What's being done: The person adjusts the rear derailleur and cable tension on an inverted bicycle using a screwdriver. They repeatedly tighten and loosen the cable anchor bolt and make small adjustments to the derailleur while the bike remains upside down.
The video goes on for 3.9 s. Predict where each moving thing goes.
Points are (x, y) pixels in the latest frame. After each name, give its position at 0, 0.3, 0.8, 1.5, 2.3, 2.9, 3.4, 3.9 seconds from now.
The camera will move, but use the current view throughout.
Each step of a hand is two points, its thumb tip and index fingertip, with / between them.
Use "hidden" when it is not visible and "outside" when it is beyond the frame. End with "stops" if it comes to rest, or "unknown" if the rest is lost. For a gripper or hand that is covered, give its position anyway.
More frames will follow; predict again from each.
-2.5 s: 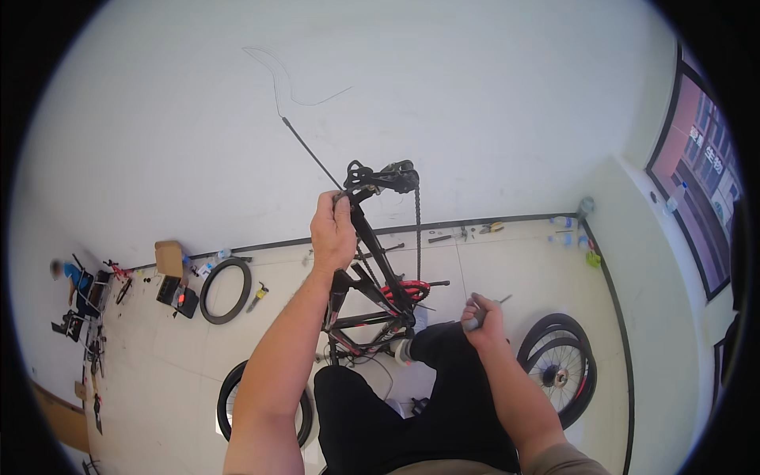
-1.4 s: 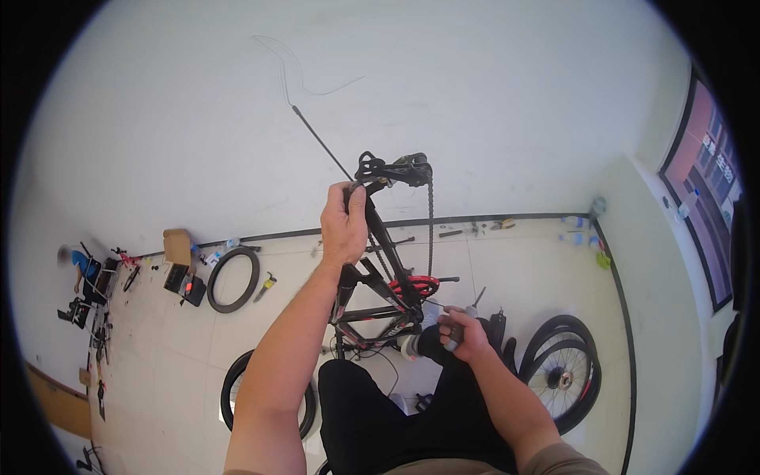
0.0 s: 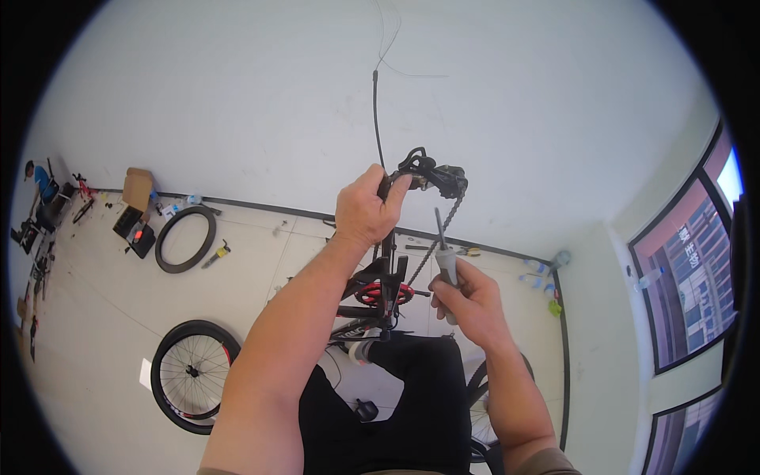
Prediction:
grey-handled screwdriver: (445, 258) (446, 229) (453, 225) (447, 220) (451, 214) (457, 240) (477, 229) (475, 224)
right hand: (437, 286)/(433, 270) (443, 251)/(446, 230) (453, 246)/(458, 227) (442, 236)/(444, 226) (453, 238)/(455, 219) (460, 260)/(459, 241) (454, 230)/(457, 224) (451, 217)/(453, 220)

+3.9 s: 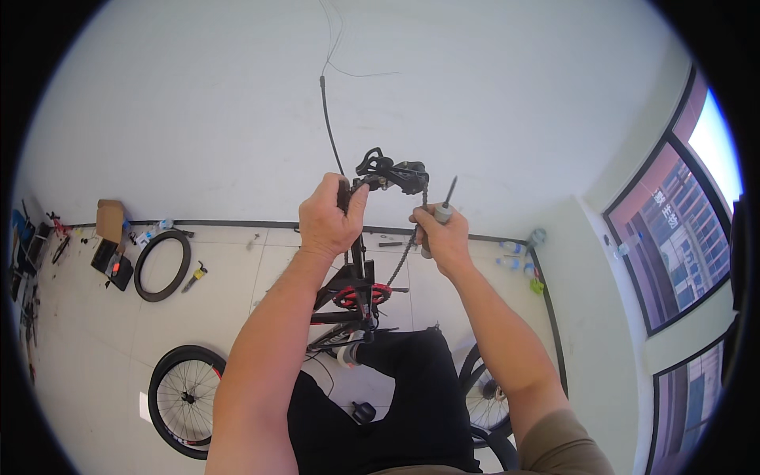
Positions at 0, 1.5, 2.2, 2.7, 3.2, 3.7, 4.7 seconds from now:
grey-handled screwdriver: (442, 215) (458, 204) (449, 211) (447, 208) (458, 207) (443, 209) (441, 210)
bicycle chain: (410, 243) (418, 238) (414, 239) (407, 236) (425, 241) (406, 238) (409, 239)
right hand: (417, 211)/(420, 213) (435, 196)/(439, 198) (425, 204)/(427, 201) (421, 203)/(423, 201) (432, 200)/(436, 203) (417, 203)/(421, 207) (415, 206)/(418, 208)

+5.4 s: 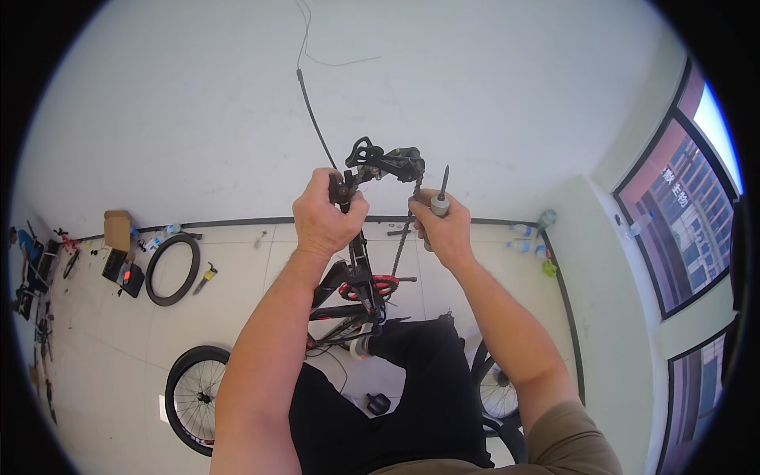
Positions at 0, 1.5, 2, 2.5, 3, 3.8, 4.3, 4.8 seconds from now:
grey-handled screwdriver: (439, 205) (378, 209) (366, 238) (359, 218) (371, 215) (372, 212) (356, 235) (369, 204)
bicycle chain: (405, 232) (427, 203) stops
left hand: (358, 192)/(340, 183) (337, 175)/(335, 182) stops
right hand: (414, 202)/(417, 199) (353, 203)/(361, 200) (348, 237)/(355, 231) (346, 219)/(355, 216) (349, 207)/(360, 204) (350, 206)/(361, 205) (344, 234)/(354, 231) (349, 198)/(360, 199)

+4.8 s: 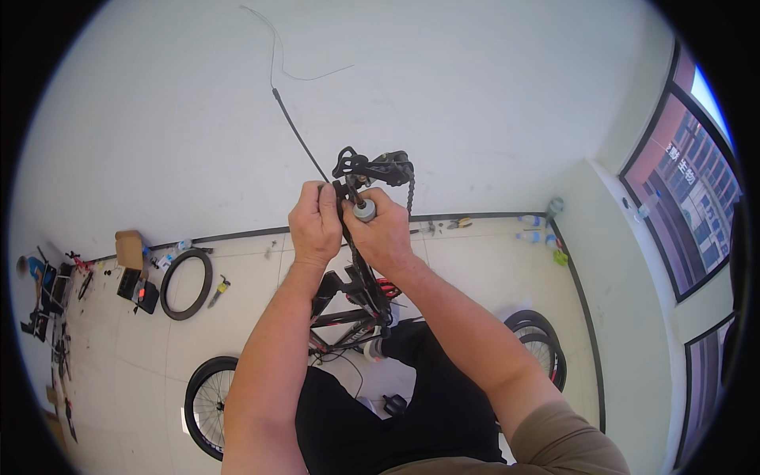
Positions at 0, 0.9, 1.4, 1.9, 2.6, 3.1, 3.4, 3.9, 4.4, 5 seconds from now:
grey-handled screwdriver: (365, 209) (420, 210) (454, 187) (443, 197) (430, 196) (449, 191) (449, 189) (447, 187) (448, 187) (435, 196)
bicycle chain: (410, 204) (400, 236) (430, 230) (420, 231) (409, 230) (421, 230) (417, 230) (414, 231) (414, 232) (404, 232)
left hand: (327, 186)/(327, 193) (359, 198)/(331, 198) (356, 197)/(331, 197) (351, 194)/(329, 197) stops
right hand: (344, 205)/(356, 205) (396, 205)/(403, 202) (425, 180)/(427, 184) (415, 189)/(417, 191) (400, 192)/(404, 197) (418, 186)/(420, 188) (419, 183)/(419, 183) (419, 179)/(417, 181) (417, 182)/(416, 183) (411, 191)/(410, 189)

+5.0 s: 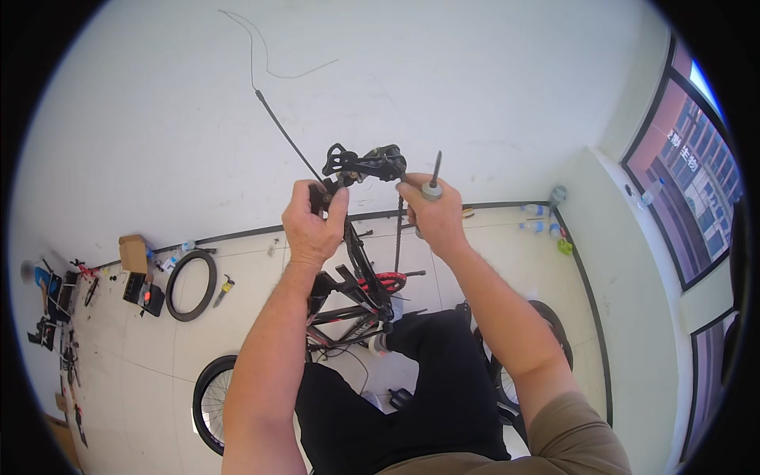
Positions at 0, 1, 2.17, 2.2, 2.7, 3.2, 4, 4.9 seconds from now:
grey-handled screwdriver: (431, 190) (348, 218) (353, 232) (354, 231) (419, 208) (447, 179) (430, 194) (433, 258)
bicycle chain: (399, 228) (401, 217) (401, 217) (401, 217) (395, 234) (419, 227) (408, 231) (405, 222)
left hand: (341, 191)/(324, 195) (319, 185)/(323, 193) (319, 184)/(322, 194) (319, 185)/(322, 194) (353, 196)/(326, 198) (344, 193)/(323, 198) (349, 194)/(323, 198) (352, 197)/(325, 197)
right hand: (406, 185)/(406, 183) (337, 220)/(345, 215) (338, 236)/(345, 232) (337, 233)/(345, 228) (397, 200)/(410, 186) (421, 169)/(424, 174) (402, 191)/(407, 193) (411, 255)/(411, 254)

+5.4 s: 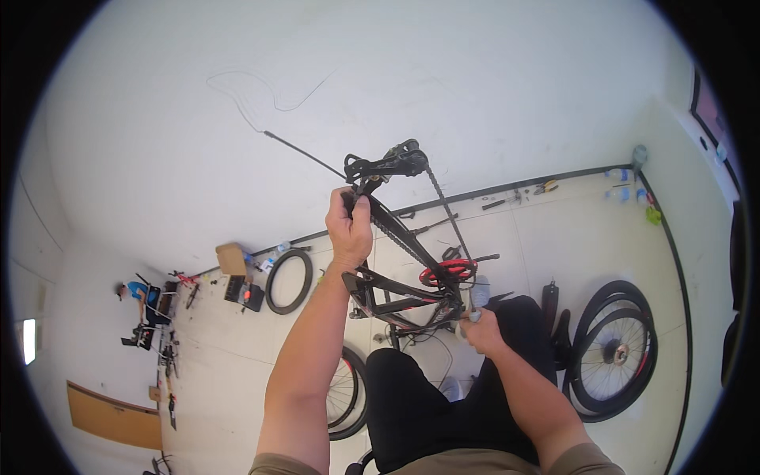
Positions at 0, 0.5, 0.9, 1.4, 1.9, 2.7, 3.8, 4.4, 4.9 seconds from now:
grey-handled screwdriver: (471, 317) (475, 312) (473, 311) (473, 313) (483, 302) (474, 162) (458, 146) (459, 153) (471, 155)
left hand: (364, 197)/(361, 194) (352, 195)/(345, 184) (341, 194)/(336, 185) (372, 190)/(355, 179) (353, 180)/(361, 197) (382, 178)/(380, 198) (379, 184)/(378, 205) (389, 183)/(384, 204) (390, 194)/(384, 196)
right hand: (462, 319)/(463, 316) (461, 316)/(460, 313) (460, 316)/(460, 313) (460, 314)/(460, 312) (465, 295)/(465, 295) (446, 164)/(447, 162) (450, 176)/(425, 149) (447, 179)/(429, 146) (457, 183)/(446, 152)

